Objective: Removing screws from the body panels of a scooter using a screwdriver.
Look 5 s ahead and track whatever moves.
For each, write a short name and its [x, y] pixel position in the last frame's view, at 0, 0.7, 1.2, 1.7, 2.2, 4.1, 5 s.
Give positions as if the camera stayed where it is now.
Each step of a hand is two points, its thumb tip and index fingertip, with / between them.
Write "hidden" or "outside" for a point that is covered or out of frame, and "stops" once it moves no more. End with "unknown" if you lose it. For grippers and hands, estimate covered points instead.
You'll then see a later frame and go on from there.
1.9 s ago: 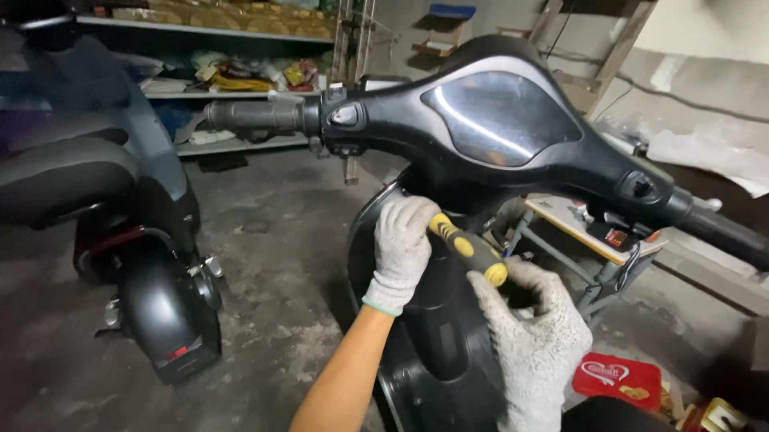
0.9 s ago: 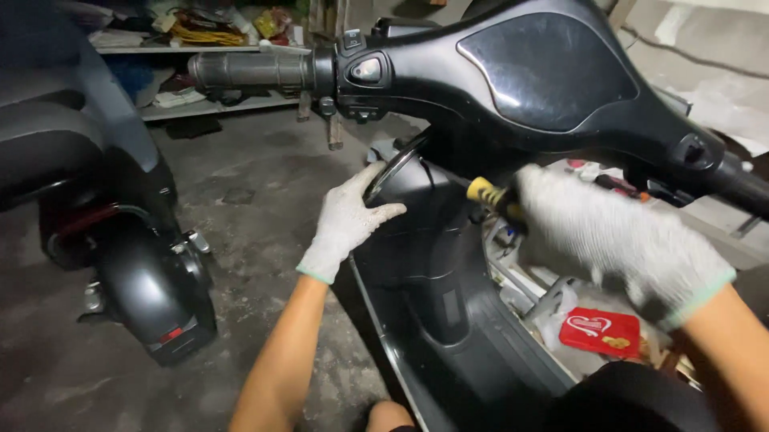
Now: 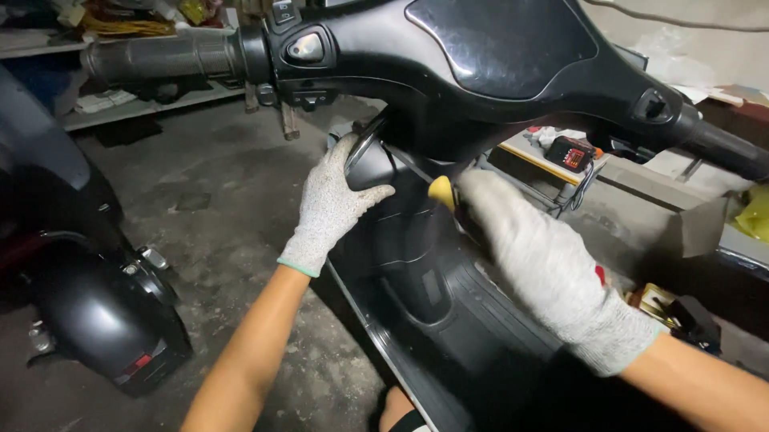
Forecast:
yellow and black screwdriver: [445, 192] [454, 198] [459, 193] [471, 178] hidden hidden outside
left hand: [390, 193]/[353, 136] [392, 195]/[355, 140] [393, 193]/[357, 139] [395, 185]/[356, 132] outside unknown
right hand: [485, 231]/[467, 180] [500, 253]/[474, 205] [507, 240]/[479, 185] [481, 225]/[502, 184] unknown

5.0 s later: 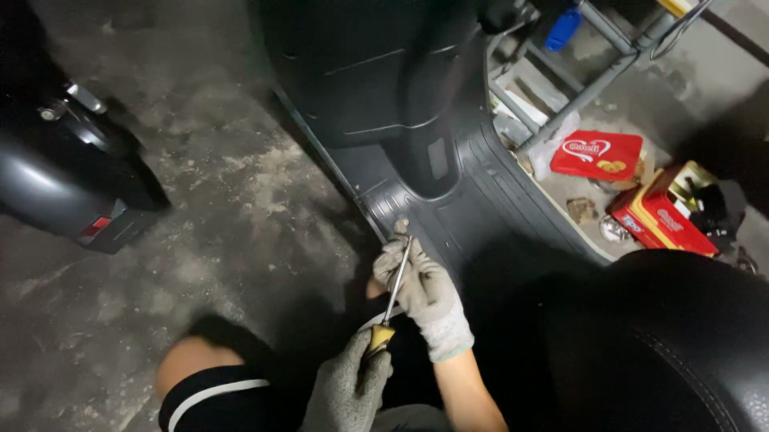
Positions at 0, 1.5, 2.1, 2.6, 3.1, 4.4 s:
yellow and black screwdriver: [381, 336] [317, 202] [310, 161] [329, 155] [357, 161] [355, 167]
small metal screw: [411, 239] [281, 58] hidden hidden hidden hidden
left hand: [384, 358]/[372, 332] [340, 221]/[341, 212] [305, 157]/[352, 148] [324, 143]/[357, 138] [327, 144]/[373, 125] [314, 145]/[348, 123]
right hand: [415, 241]/[404, 238] [308, 80]/[305, 58] [387, 131]/[371, 115] [382, 273]/[391, 234] [399, 241]/[424, 202] [386, 251]/[426, 223]

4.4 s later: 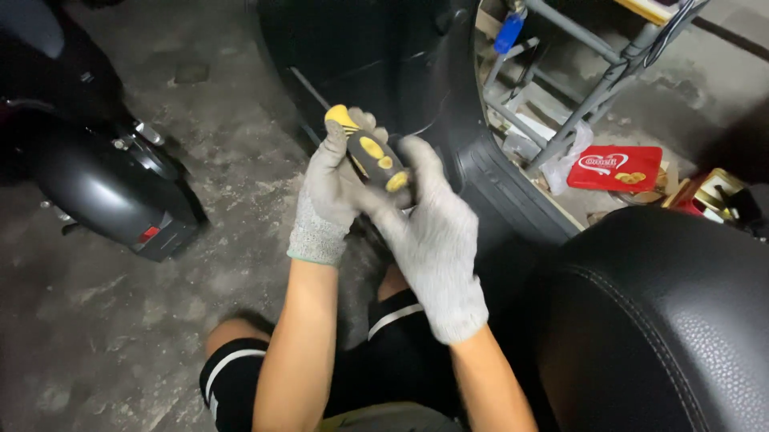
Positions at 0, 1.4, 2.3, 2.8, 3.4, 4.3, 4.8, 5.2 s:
yellow and black screwdriver: [354, 134] [350, 136] [312, 120] [320, 121] [325, 117] [354, 130] [337, 129] [345, 178]
left hand: [328, 127]/[354, 115] [322, 151]/[351, 143] [318, 76]/[261, 7] [319, 83]/[264, 14] [319, 79]/[263, 13] [327, 83]/[275, 17] [329, 84]/[275, 18] [317, 111]/[293, 86]
right hand: [370, 176]/[400, 159] [363, 187]/[390, 142] [313, 162]/[331, 109] [323, 172]/[348, 105] [333, 159]/[345, 116] [371, 146]/[375, 141] [335, 158]/[348, 127] [354, 199]/[342, 202]

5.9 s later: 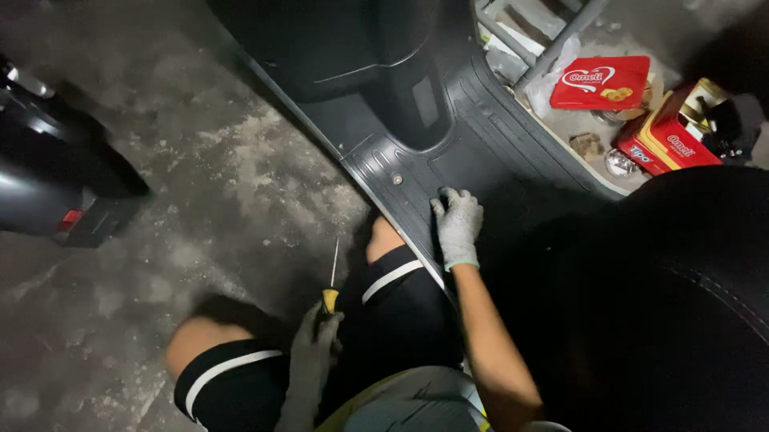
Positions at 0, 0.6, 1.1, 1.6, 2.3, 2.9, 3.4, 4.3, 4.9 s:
yellow and black screwdriver: [329, 301] [365, 290] [345, 294] [347, 297] [304, 186] [300, 163] stops
small metal screw: hidden [406, 207] [387, 205] [381, 204] [270, 105] hidden hidden hidden hidden
left hand: [338, 315]/[328, 303] [364, 320]/[358, 287] [343, 323]/[338, 281] [345, 324]/[337, 288] [313, 201]/[319, 190] [308, 178]/[322, 176] [311, 176]/[319, 163] [311, 175]/[319, 160] [315, 171]/[316, 155]
right hand: [434, 203]/[445, 190] [409, 200]/[408, 196] [390, 199]/[385, 199] [384, 199]/[375, 189] [270, 96]/[271, 92] [296, 117]/[292, 117] [349, 187]/[338, 184] [355, 205]/[350, 194] [346, 231]/[351, 199]

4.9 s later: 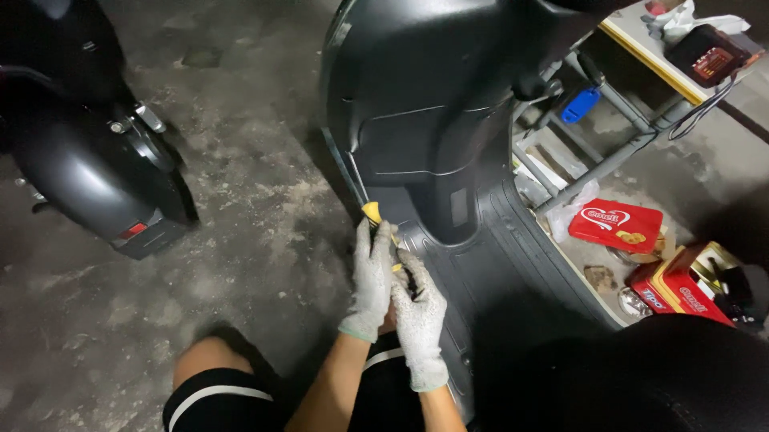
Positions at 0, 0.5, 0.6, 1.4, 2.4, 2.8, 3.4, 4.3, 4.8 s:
yellow and black screwdriver: [374, 216] [384, 223] [385, 223] [387, 230] [383, 215] [386, 210] [392, 220] [399, 222] [397, 231]
left hand: [382, 225]/[382, 214] [377, 199]/[385, 196] [378, 198]/[385, 195] [381, 204]/[387, 200] [367, 196]/[390, 198] [374, 196]/[390, 195] [381, 195]/[392, 193] [383, 195]/[394, 194] [385, 202]/[393, 202]
right hand: [393, 280]/[403, 254] [393, 273]/[411, 247] [394, 272]/[410, 248] [394, 270]/[412, 243] [406, 248]/[396, 257] [405, 246]/[404, 251] [400, 247]/[414, 237] [399, 248]/[426, 230] [397, 258]/[416, 249]

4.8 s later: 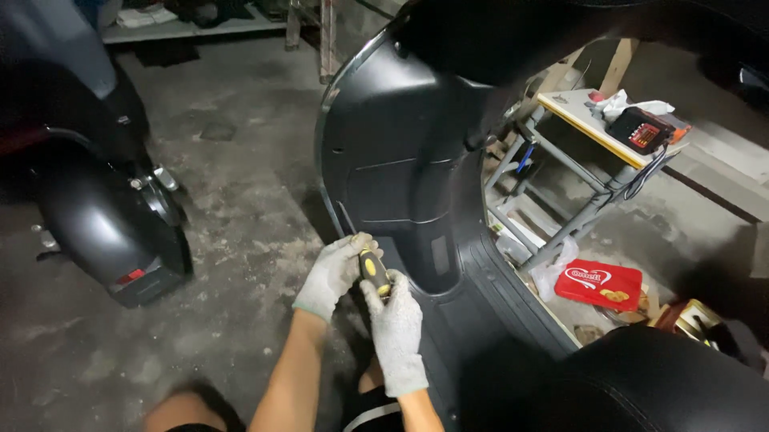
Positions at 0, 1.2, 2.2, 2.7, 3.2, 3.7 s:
yellow and black screwdriver: [369, 262] [359, 251] [362, 243] [362, 243] [373, 243] [366, 241]
left hand: [359, 236]/[368, 237] [336, 218]/[341, 215] [351, 187]/[324, 132] [353, 187]/[328, 135] stops
right hand: [366, 284]/[385, 277] [356, 281]/[379, 256] [361, 269]/[381, 250] [367, 259]/[370, 264] [371, 263]/[381, 261] [359, 258]/[378, 243]

